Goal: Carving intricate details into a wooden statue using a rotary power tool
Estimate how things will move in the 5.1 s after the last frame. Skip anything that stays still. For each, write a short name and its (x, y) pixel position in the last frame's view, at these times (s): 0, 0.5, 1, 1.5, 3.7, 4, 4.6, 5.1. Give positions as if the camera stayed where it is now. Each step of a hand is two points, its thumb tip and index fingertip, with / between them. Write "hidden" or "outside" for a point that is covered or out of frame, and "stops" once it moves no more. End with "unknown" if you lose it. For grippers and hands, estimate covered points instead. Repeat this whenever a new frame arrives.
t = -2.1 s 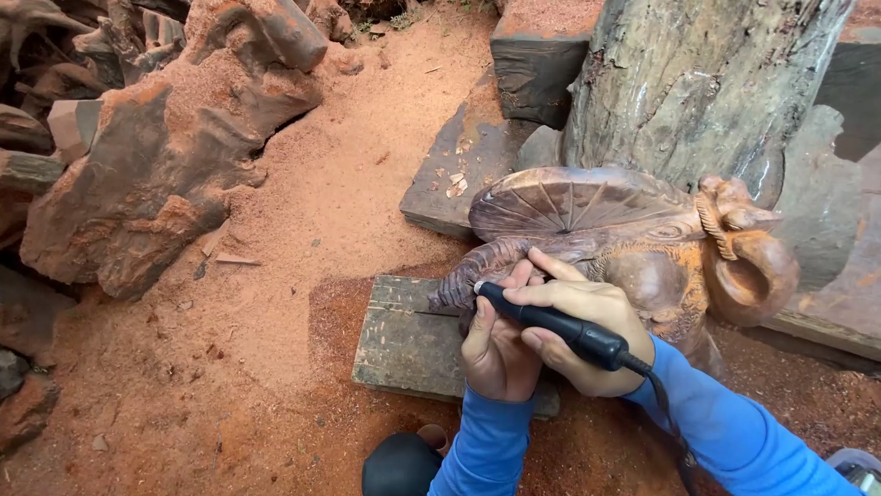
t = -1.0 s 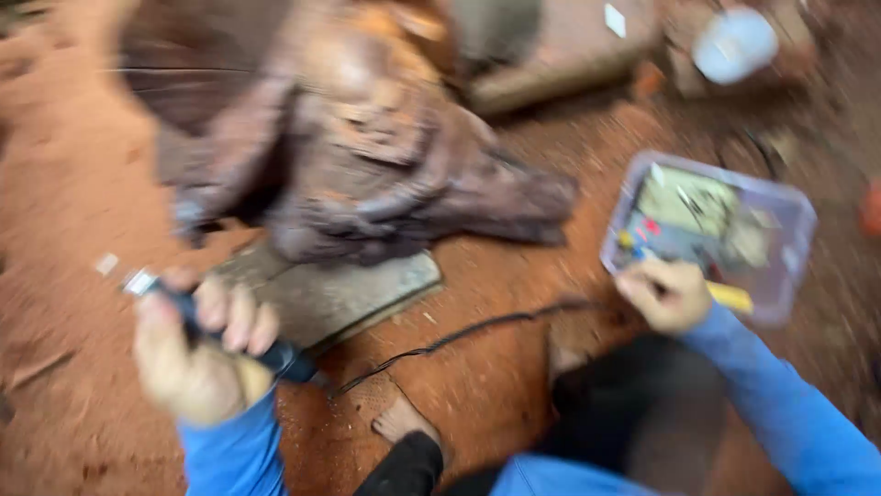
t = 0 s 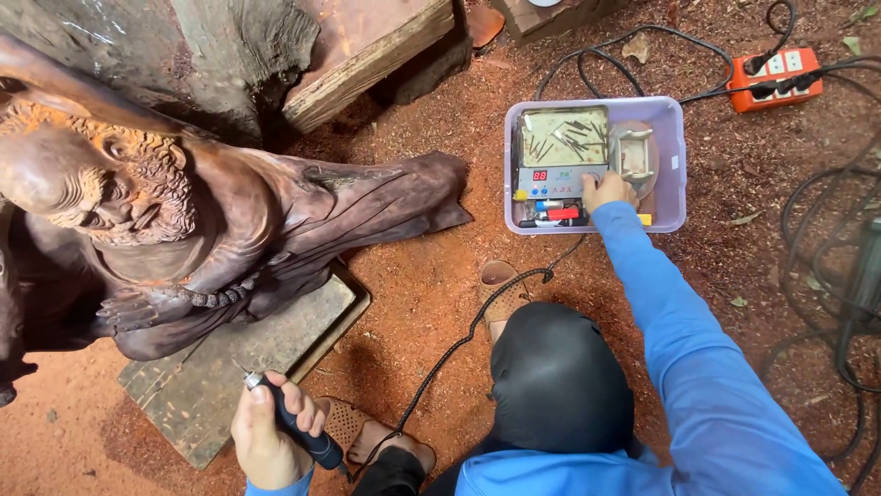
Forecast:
black corded rotary tool: (293, 420) (306, 404) (318, 385) (332, 376) (321, 406) (322, 401) (276, 445) (292, 419)
thin metal carving bit: (240, 366) (256, 350) (274, 332) (291, 320) (282, 357) (282, 351) (202, 415) (233, 399)
left hand: (258, 388)/(281, 383) (276, 373)/(293, 369) (292, 352)/(308, 351) (309, 341)/(324, 340) (297, 369)/(314, 363) (299, 363)/(316, 361) (227, 424)/(250, 409) (247, 417)/(246, 420)
right hand: (585, 175)/(602, 188) (590, 191)/(588, 187) (582, 192)/(584, 190) (579, 162)/(580, 162) (490, 236)/(490, 234) (470, 271)/(454, 272) (400, 331)/(355, 315) (310, 433)/(315, 428)

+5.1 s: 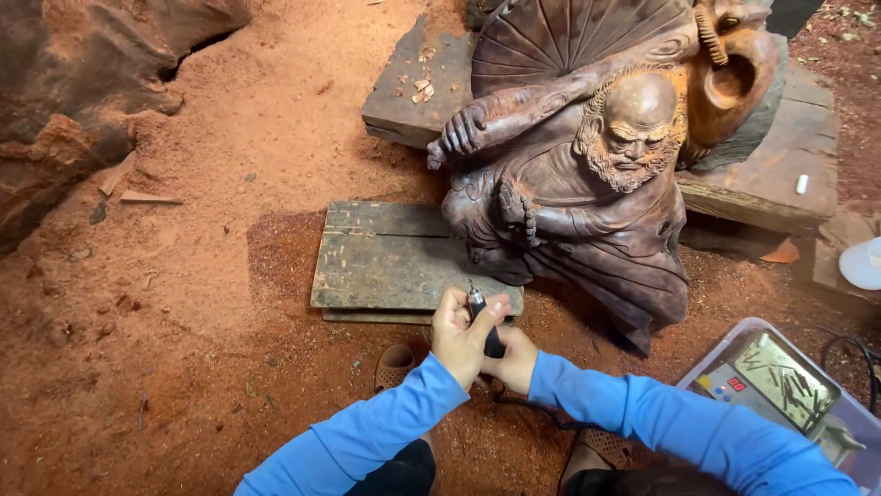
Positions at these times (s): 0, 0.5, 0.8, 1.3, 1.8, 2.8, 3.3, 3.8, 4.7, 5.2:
black corded rotary tool: (487, 335) (497, 381) (504, 389) (526, 355) (497, 339) (526, 381) (553, 353) (527, 373) (527, 381) (536, 388)
thin metal carving bit: (471, 284) (488, 313) (492, 321) (520, 280) (509, 264) hidden hidden hidden hidden hidden
thin metal carving bit: hidden hidden hidden hidden hidden hidden hidden (596, 279) (568, 308) (569, 315)
left hand: (501, 303)/(483, 304) (531, 330)/(505, 361) (541, 350)/(501, 373) (536, 331)/(543, 330) (500, 306)/(525, 314) (548, 359)/(549, 375) (568, 331)/(574, 346) (544, 356)/(560, 363) (546, 367)/(557, 373) (558, 374)/(566, 382)
right hand: (464, 356)/(469, 357) (494, 412)/(476, 419) (506, 432)/(491, 442) (519, 398)/(488, 403) (545, 311)/(533, 297) (789, 367)/(790, 372) (776, 331)/(788, 320) (588, 298)/(591, 296) (565, 320)/(574, 324) (584, 320)/(581, 321)

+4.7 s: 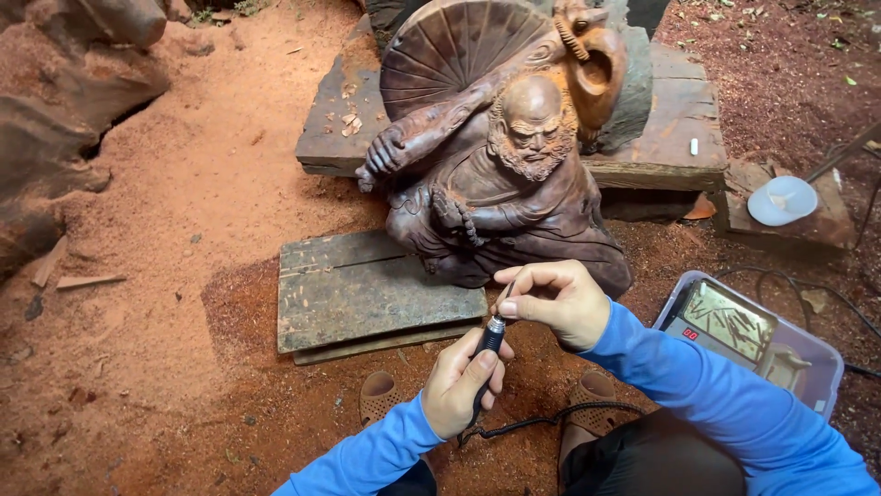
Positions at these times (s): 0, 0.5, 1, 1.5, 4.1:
black corded rotary tool: (480, 369) (489, 374) (475, 343) (487, 333) (473, 279)
thin metal carving bit: (504, 296) (504, 301) (450, 274) (447, 284) (447, 214)
left hand: (492, 352)/(508, 357) (503, 355)/(516, 363) (470, 320)/(487, 312) (490, 317)/(495, 305) (459, 247)/(474, 252)
right hand: (503, 308)/(512, 309) (516, 302)/(515, 304) (516, 330)/(481, 293) (467, 369)/(461, 344) (596, 356)/(602, 320)

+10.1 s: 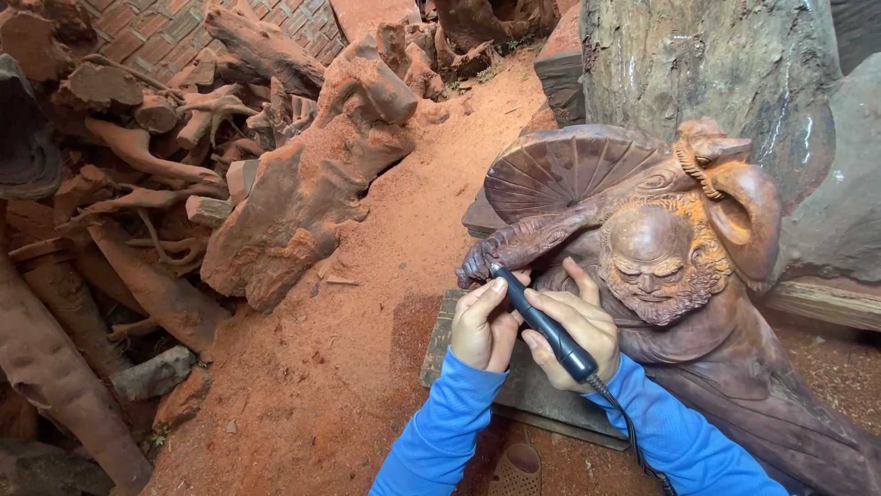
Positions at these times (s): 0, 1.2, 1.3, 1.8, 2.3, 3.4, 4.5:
right hand: (528, 333)/(527, 296) (528, 336)/(528, 297) (527, 335)/(528, 297) (531, 333)/(530, 298) (541, 331)/(541, 292) stops

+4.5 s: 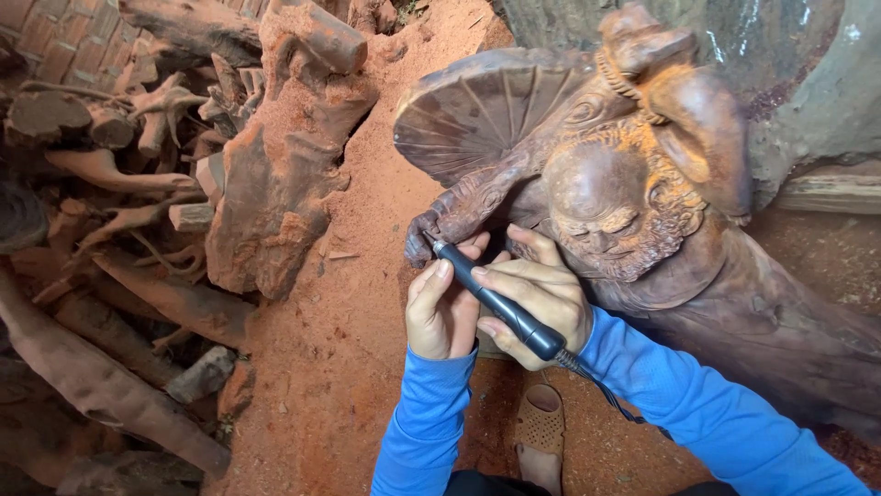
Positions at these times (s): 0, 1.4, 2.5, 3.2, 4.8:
black corded rotary tool: (498, 300) (500, 299) outside outside (657, 470)
thin metal carving bit: (428, 237) (427, 235) (530, 393) (493, 390) (592, 320)
left hand: (450, 267)/(477, 250) (452, 267)/(479, 252) (554, 447)/(585, 448) (520, 436)/(552, 441) outside
right hand: (483, 322)/(474, 277) (482, 322)/(474, 275) outside/(541, 486) outside/(500, 472) outside/(655, 451)

